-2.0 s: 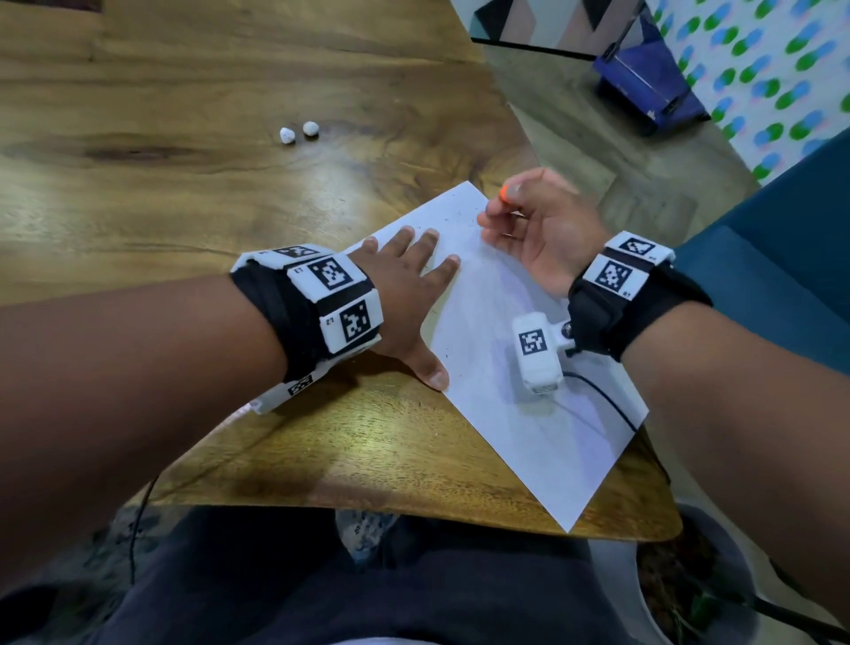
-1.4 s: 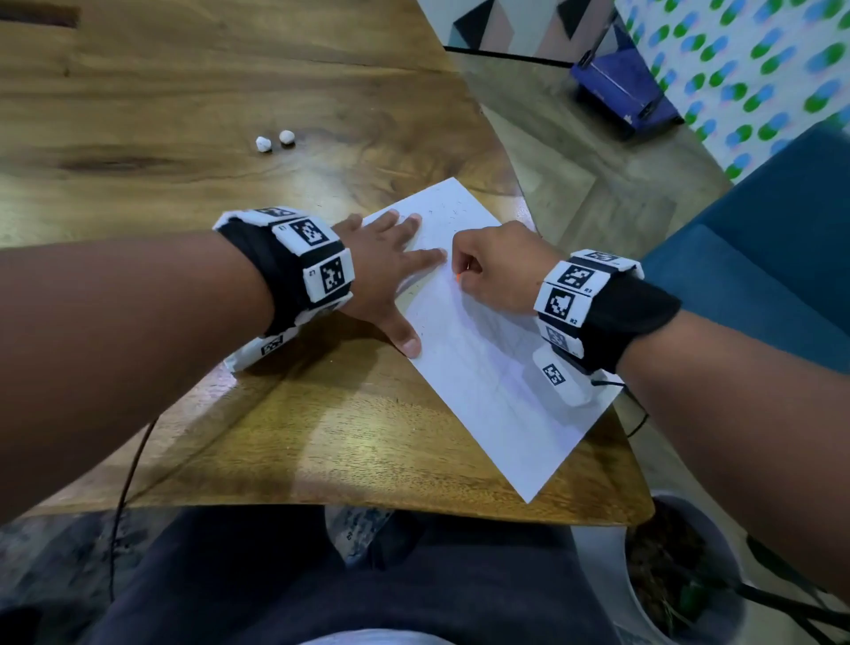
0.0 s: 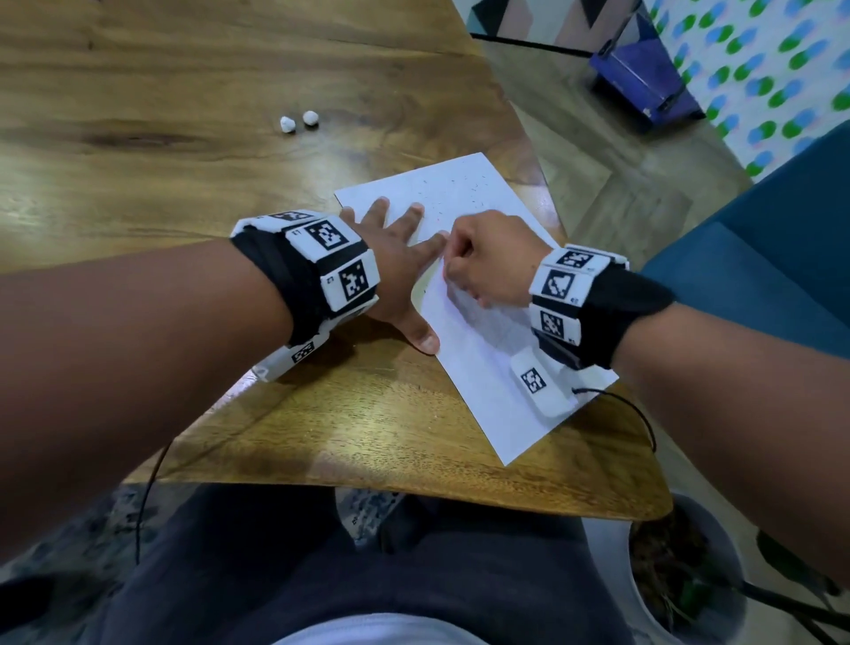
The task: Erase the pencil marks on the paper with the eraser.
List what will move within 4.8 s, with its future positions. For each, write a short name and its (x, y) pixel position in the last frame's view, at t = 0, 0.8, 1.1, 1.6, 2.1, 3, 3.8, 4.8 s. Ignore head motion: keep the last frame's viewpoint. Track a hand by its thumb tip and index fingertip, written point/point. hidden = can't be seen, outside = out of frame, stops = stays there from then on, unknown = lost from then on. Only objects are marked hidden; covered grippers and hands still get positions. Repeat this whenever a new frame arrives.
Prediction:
small orange eraser: (446, 275) (456, 336) (448, 298) (464, 319) (474, 252) (462, 261) (473, 282) (474, 264)
right hand: (454, 263)/(453, 270) (460, 327)/(457, 328) (452, 291)/(451, 289) (469, 310)/(466, 310) (482, 244)/(480, 245) (466, 255)/(467, 255) (478, 277)/(482, 277) (476, 256)/(481, 256)

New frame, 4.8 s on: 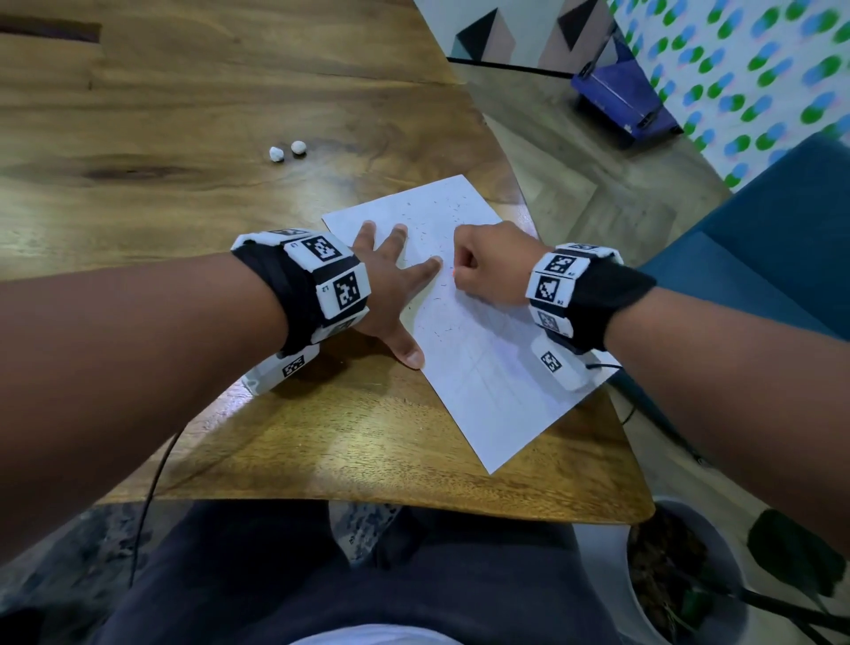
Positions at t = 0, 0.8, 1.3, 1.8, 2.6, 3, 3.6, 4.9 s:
small orange eraser: (457, 281) (455, 369) (453, 391) (458, 387) (482, 338) (468, 372) (467, 316) (462, 378)
left hand: (423, 365)/(437, 253) (441, 370)/(448, 262) (438, 383)/(446, 262) (439, 386)/(446, 259) (440, 384)/(445, 259) (439, 383)/(445, 259) (430, 367)/(437, 265) (435, 406)/(451, 273)
right hand: (458, 273)/(463, 273) (461, 366)/(464, 364) (457, 385)/(462, 387) (464, 382)/(466, 383) (483, 325)/(491, 327) (473, 368)/(476, 369) (472, 308)/(472, 306) (460, 367)/(467, 369)

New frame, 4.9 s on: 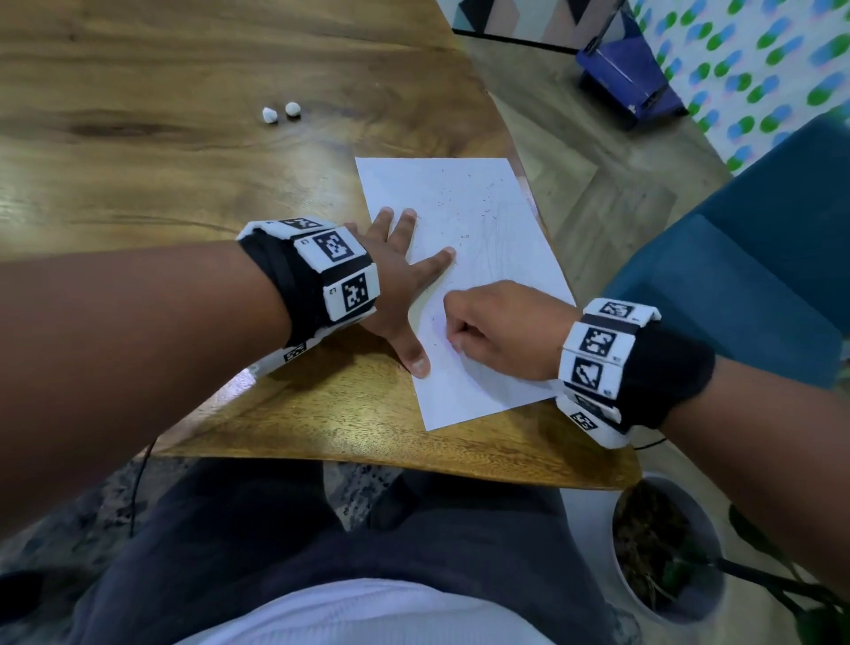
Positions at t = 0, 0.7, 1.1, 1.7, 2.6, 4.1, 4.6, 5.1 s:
white sheet of paper: (464, 279) (464, 279) (464, 279) (464, 279) (466, 290) (461, 326) stops
small orange eraser: (456, 346) (454, 391) (465, 297) (469, 311) (486, 212) (453, 316) (459, 322) (473, 295)
left hand: (429, 373)/(447, 241) (428, 371)/(447, 241) (429, 372)/(446, 241) (427, 371)/(445, 241) (430, 373)/(431, 244) (438, 357)/(445, 236) (438, 361)/(446, 237) (439, 364)/(449, 237)
right hand: (454, 335)/(461, 337) (461, 388)/(472, 392) (471, 279)/(475, 286) (473, 291)/(479, 295) (487, 215)/(489, 215) (459, 306)/(462, 307) (463, 307)/(468, 309) (477, 281)/(480, 286)

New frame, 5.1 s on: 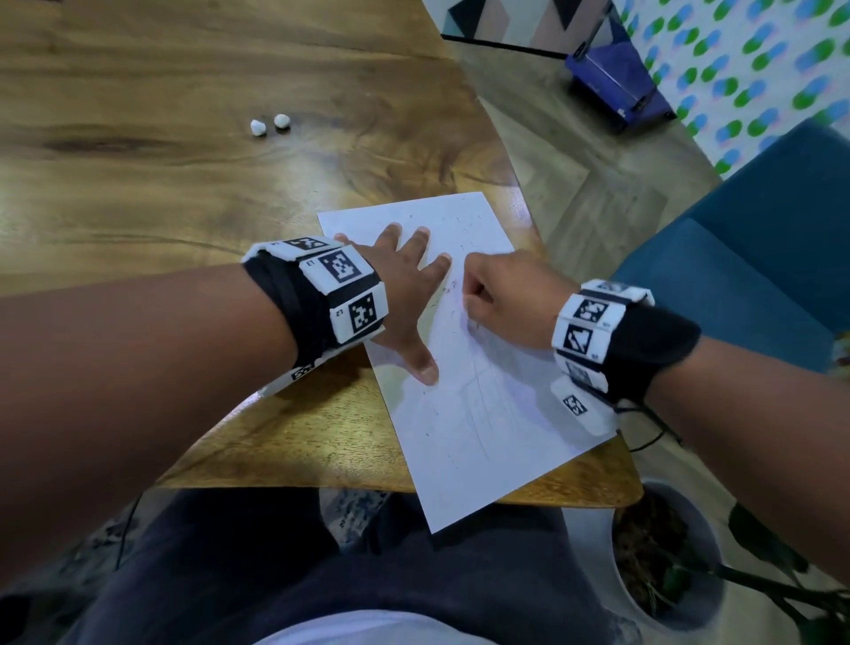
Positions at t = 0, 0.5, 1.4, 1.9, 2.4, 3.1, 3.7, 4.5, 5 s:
small orange eraser: (469, 310) (470, 289) (466, 309) (464, 310) (475, 264) (482, 287) (477, 280) (482, 267) (494, 282)
left hand: (435, 381)/(443, 250) (437, 381)/(453, 258) (434, 382)/(451, 256) (434, 378)/(449, 251) (443, 374)/(450, 257) (445, 355)/(462, 246) (447, 354)/(465, 237) (444, 356)/(472, 240) (445, 354)/(483, 245)
right hand: (472, 296)/(476, 300) (475, 276)/(480, 280) (469, 291)/(472, 295) (470, 305)/(472, 309) (482, 253)/(483, 260) (487, 275)/(489, 279) (484, 267)/(484, 274) (488, 252)/(489, 258) (504, 264)/(503, 270)

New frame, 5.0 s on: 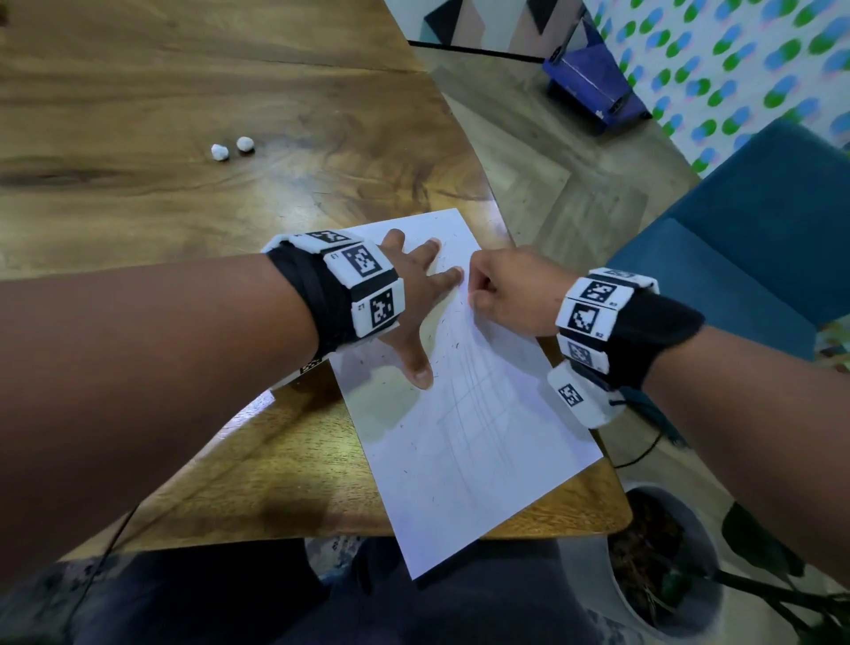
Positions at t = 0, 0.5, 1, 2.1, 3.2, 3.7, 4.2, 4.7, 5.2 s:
small orange eraser: (471, 302) (441, 339) (454, 330) (479, 294) (486, 306) (469, 351) (443, 403) (461, 375) (472, 356)
left hand: (423, 381)/(459, 265) (425, 382)/(456, 271) (425, 383)/(457, 266) (429, 381)/(465, 270) (428, 382)/(469, 275) (428, 382)/(470, 277) (428, 383)/(470, 278) (424, 386)/(464, 290) (421, 414)/(473, 294)
right hand: (481, 284)/(480, 290) (447, 328)/(451, 325) (461, 317)/(466, 318) (484, 280)/(490, 280) (491, 293)/(494, 296) (471, 332)/(476, 336) (442, 383)/(452, 389) (467, 353)/(471, 357) (476, 334)/(479, 335)

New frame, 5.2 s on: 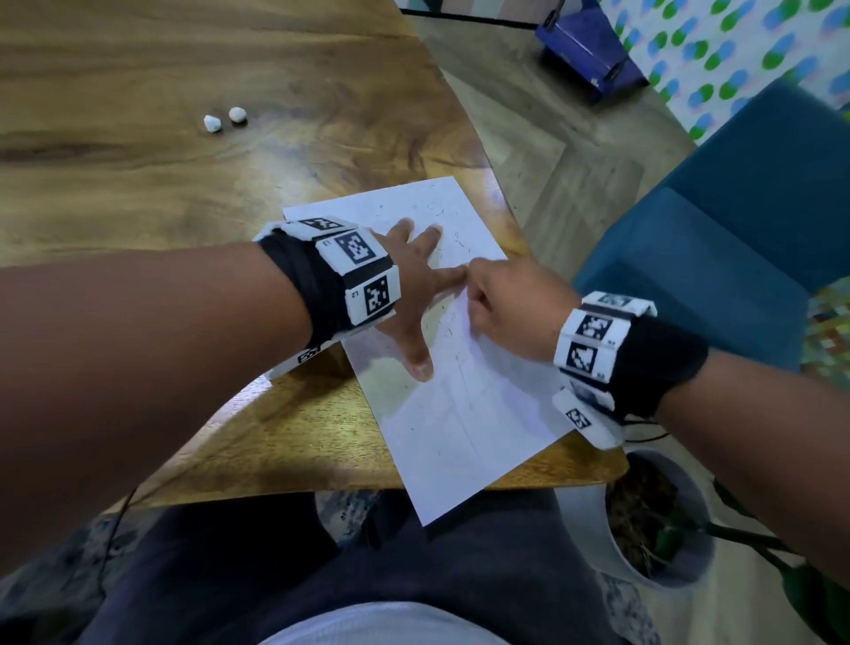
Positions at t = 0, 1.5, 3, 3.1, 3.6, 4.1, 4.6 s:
small orange eraser: (471, 321) (450, 382) (462, 361) (482, 325) (464, 362) (448, 424) (460, 385)
left hand: (424, 376)/(471, 260) (421, 399)/(463, 270) (424, 408)/(463, 273) stops
right hand: (475, 299)/(478, 300) (449, 360)/(463, 368) (464, 337)/(474, 339) (485, 309)/(494, 312) (466, 343)/(473, 350) (444, 394)/(460, 406) (463, 360)/(473, 367)

